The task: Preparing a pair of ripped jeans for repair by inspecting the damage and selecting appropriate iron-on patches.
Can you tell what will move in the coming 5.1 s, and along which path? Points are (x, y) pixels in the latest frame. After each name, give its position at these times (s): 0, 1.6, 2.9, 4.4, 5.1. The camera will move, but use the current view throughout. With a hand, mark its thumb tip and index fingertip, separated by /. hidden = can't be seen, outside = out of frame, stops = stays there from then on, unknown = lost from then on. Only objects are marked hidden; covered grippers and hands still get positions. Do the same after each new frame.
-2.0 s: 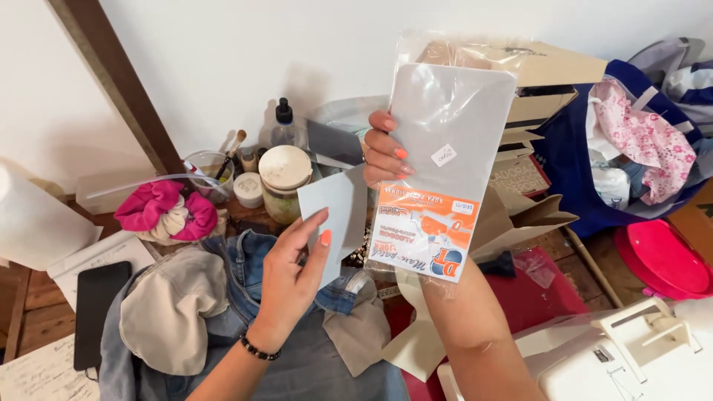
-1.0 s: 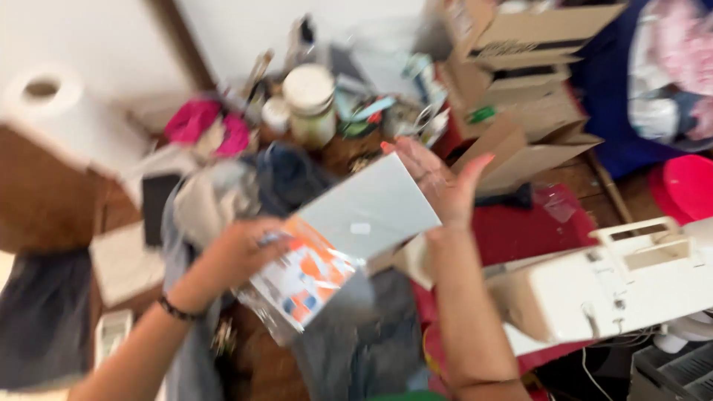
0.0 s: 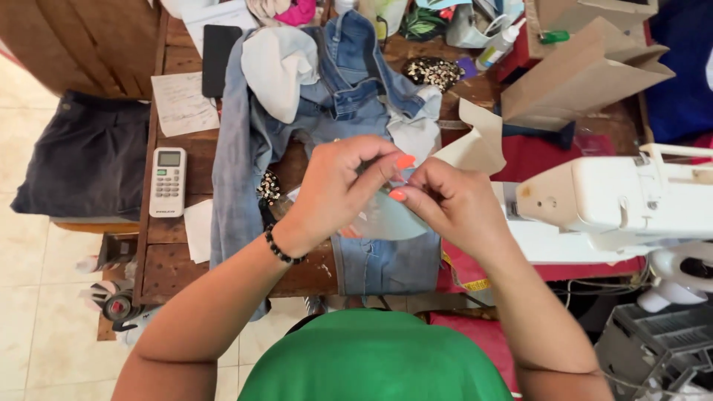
light blue rectangular iron-on patch: (390, 217) (386, 193) (620, 228) (388, 224) (392, 219)
clear plastic patch wrapper: (387, 204) (398, 246) hidden hidden hidden
orange and white instruction card: (352, 228) (396, 246) (546, 160) (386, 225) (385, 219)
left hand: (406, 161)/(411, 164) (336, 159)/(345, 156) unknown
right hand: (397, 190)/(412, 194) (464, 199)/(463, 200) (690, 281)/(666, 297) (447, 230)/(455, 214) (439, 230)/(444, 220)

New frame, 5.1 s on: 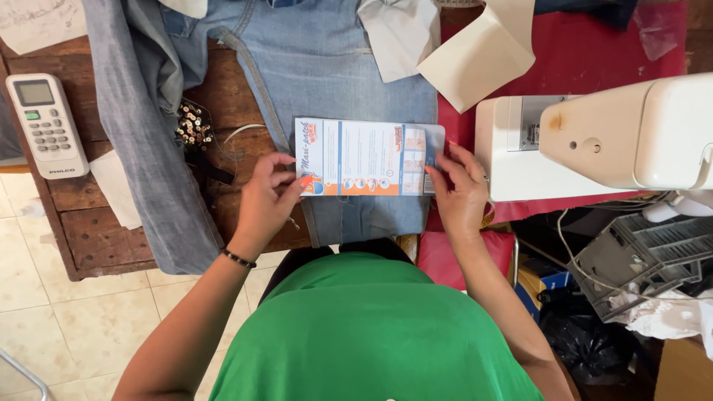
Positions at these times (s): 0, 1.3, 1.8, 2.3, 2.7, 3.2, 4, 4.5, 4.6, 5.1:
light blue rectangular iron-on patch: (370, 157) (427, 135) (432, 196) (433, 157) (361, 24) (350, 145) (333, 140) (360, 154) stops
orange and white instruction card: (361, 158) (429, 177) (391, 99) hidden hidden hidden hidden hidden hidden hidden
left hand: (298, 180)/(287, 158) (288, 136)/(278, 126) (346, 101)/(340, 99) outside (246, 46)/(254, 41) (301, 171)/(301, 172) (283, 172)/(282, 176) (305, 169)/(291, 184) stops
right hand: (431, 166)/(439, 155) (480, 180)/(469, 173) (568, 238)/(554, 237) (499, 185)/(500, 176) (527, 95)/(547, 13) (444, 157)/(433, 152) (437, 152)/(430, 149) (418, 163)/(438, 129) (419, 162)/(437, 129) (419, 159)/(427, 134)

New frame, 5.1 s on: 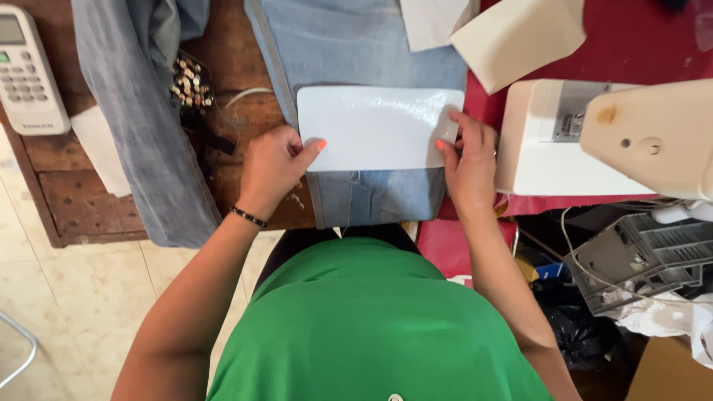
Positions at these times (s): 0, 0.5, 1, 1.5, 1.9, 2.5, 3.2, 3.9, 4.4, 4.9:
light blue rectangular iron-on patch: (379, 128) (379, 130) (383, 143) (380, 133) (379, 132) (382, 129) (382, 131) (378, 127) stops
left hand: (317, 146)/(299, 157) (312, 152)/(302, 162) (311, 167)/(314, 172) (316, 150)/(302, 156) (318, 151)/(301, 155) (375, 158)/(373, 110) (371, 149)/(373, 114) (371, 153)/(370, 102) (323, 230)/(325, 229) (330, 230)/(329, 225)
right hand: (440, 142)/(454, 114) (443, 141)/(455, 118) (453, 149)/(444, 150) (449, 138)/(457, 124) (448, 138)/(455, 121) (451, 133)/(462, 117) (447, 137)/(441, 128) (378, 150)/(379, 108) (430, 215)/(449, 209) (445, 209)/(453, 211)

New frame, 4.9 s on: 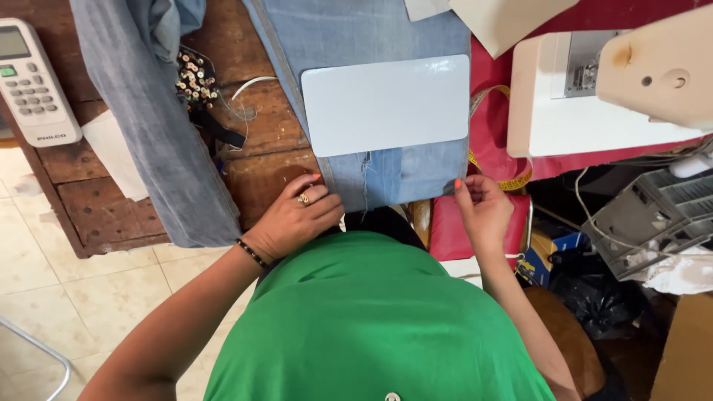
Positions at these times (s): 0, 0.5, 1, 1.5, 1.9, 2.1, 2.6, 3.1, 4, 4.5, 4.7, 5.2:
light blue rectangular iron-on patch: (387, 106) (387, 106) (387, 106) (387, 106) (387, 106) (387, 106) (387, 106) (387, 106) (386, 80) (391, 63) (393, 83) (377, 102)
ripped blue jeans: (343, 36) (343, 36) (356, 30) (354, 29) (346, 30) (343, 31) (342, 36) (334, 44) (334, 44) (319, 56) (343, 35) (343, 35)
left hand: (345, 212)/(343, 208) (387, 189)/(388, 183) (404, 184)/(380, 183) (382, 182)/(372, 190) (386, 179)/(380, 187) (388, 178)/(380, 187) (385, 183)/(391, 178) (376, 187)/(398, 163) (414, 149)/(404, 124) (411, 139)/(407, 124) (402, 114)/(397, 123) (395, 155)/(384, 150)
right hand: (458, 182)/(465, 183) (443, 177)/(445, 170) (417, 180)/(415, 169) (423, 178)/(420, 166) (418, 186)/(400, 174) (422, 188)/(404, 176) (411, 174)/(408, 163) (409, 152)/(408, 149) (436, 104)/(449, 95) (437, 111)/(456, 94) (432, 118)/(448, 93) (423, 131)/(419, 132)

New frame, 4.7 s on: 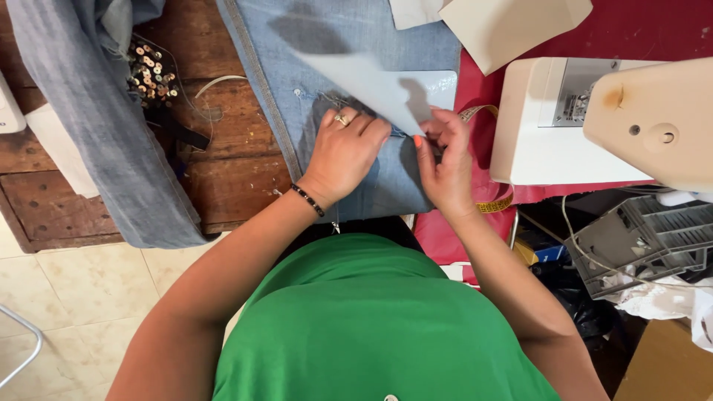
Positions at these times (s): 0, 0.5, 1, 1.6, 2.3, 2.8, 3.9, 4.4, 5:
light blue rectangular iron-on patch: (381, 91) (363, 110) (366, 109) (366, 108) (366, 108) (366, 108) (367, 118) (609, 81) (369, 124)
left hand: (385, 129)/(379, 138) (375, 170)/(364, 164) (353, 176)/(354, 173) (357, 177)/(360, 171) (344, 179)/(345, 174) (368, 174)/(368, 171) (357, 184)/(384, 164) (369, 166)/(385, 159) (310, 124)/(301, 109)
right hand: (417, 136)/(436, 112) (407, 147)/(402, 149) (389, 155)/(396, 149) (389, 159)/(391, 161) (385, 163)/(381, 152) (381, 157)/(380, 153) (394, 154)/(383, 148) (509, 126)/(525, 124) (419, 153)/(406, 150)

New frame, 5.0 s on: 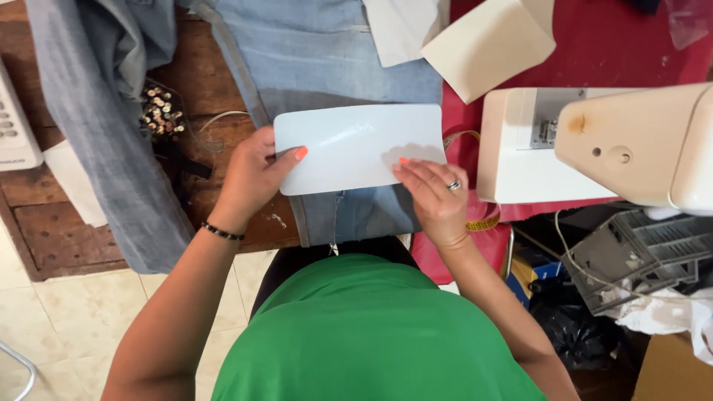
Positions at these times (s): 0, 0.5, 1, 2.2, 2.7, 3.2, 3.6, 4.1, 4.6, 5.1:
light blue rectangular iron-on patch: (360, 147) (361, 144) (361, 127) (359, 137) (360, 127) (359, 138) (359, 128) (359, 139) (358, 138) (358, 132)
left hand: (305, 149)/(296, 136) (296, 151)/(268, 126) (277, 127)/(252, 116) (336, 178)/(331, 150) (304, 146)/(315, 145) (317, 170)/(332, 162) (316, 159)/(325, 154) (356, 174)/(375, 161) (358, 174)/(380, 159) (350, 163)/(366, 153)
right hand: (407, 173)/(394, 170) (415, 170)/(396, 166) (425, 160)/(408, 155) (421, 161)/(398, 158) (420, 152)/(407, 145) (407, 175)/(397, 166) (411, 161)/(401, 154) (414, 174)/(410, 169) (421, 172)/(416, 170) (445, 162)/(444, 149)

